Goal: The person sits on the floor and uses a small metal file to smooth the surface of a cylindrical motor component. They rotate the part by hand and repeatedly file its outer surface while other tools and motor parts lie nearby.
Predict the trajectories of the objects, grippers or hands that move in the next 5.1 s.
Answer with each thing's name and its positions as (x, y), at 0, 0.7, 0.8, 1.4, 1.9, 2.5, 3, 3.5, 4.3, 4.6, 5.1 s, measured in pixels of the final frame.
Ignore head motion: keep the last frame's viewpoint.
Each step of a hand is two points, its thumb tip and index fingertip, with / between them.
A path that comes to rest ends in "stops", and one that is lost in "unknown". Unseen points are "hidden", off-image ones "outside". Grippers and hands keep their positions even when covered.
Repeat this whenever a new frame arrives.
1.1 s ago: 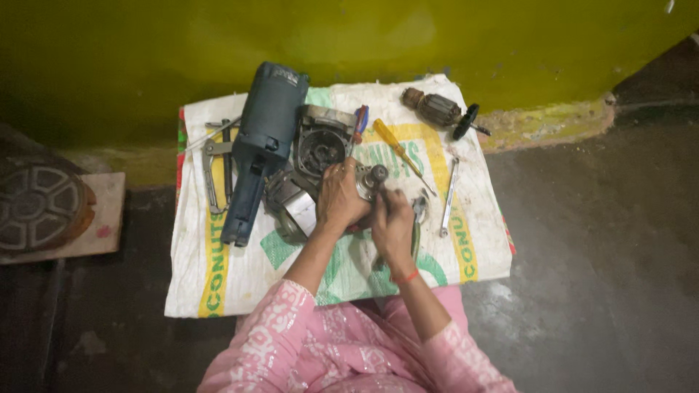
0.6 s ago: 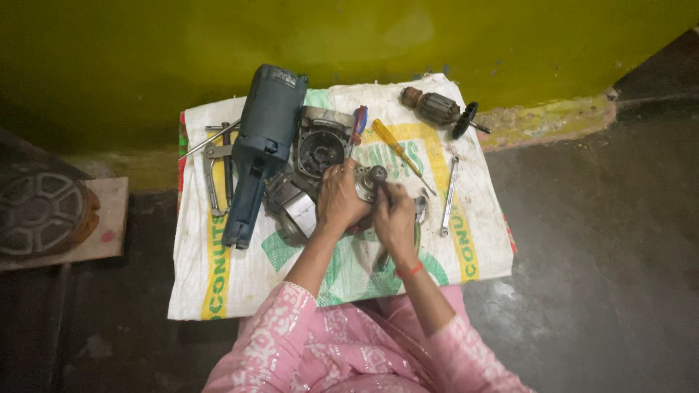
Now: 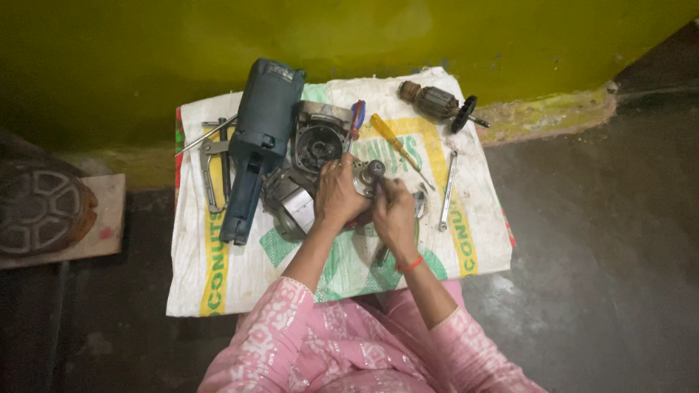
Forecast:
small dark metal file: (381, 186) (380, 192) (383, 190) (381, 194) (402, 189) (387, 185) (392, 197) (392, 181) (392, 177) (391, 174) (388, 173)
right hand: (378, 192)/(376, 187) (378, 187)/(376, 180) (379, 189)/(376, 179) (379, 198)/(377, 188) (396, 197)/(393, 179) (377, 188)/(374, 190) (385, 200)/(380, 192) (376, 184)/(381, 182) (370, 177)/(374, 171) (364, 178)/(366, 171) (362, 177)/(371, 179)

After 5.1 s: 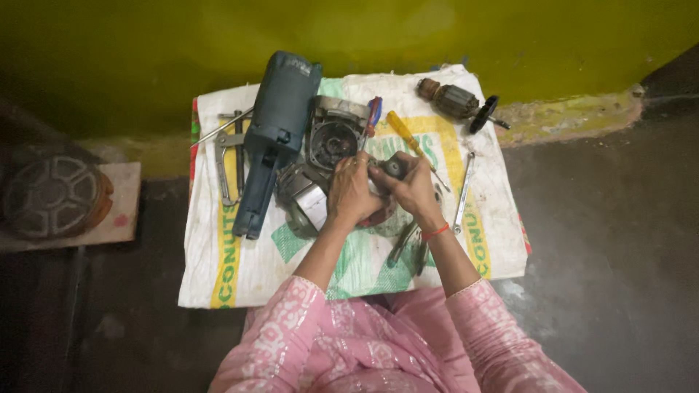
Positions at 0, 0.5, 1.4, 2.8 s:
small dark metal file: (401, 170) (387, 175) (402, 173) (390, 176)

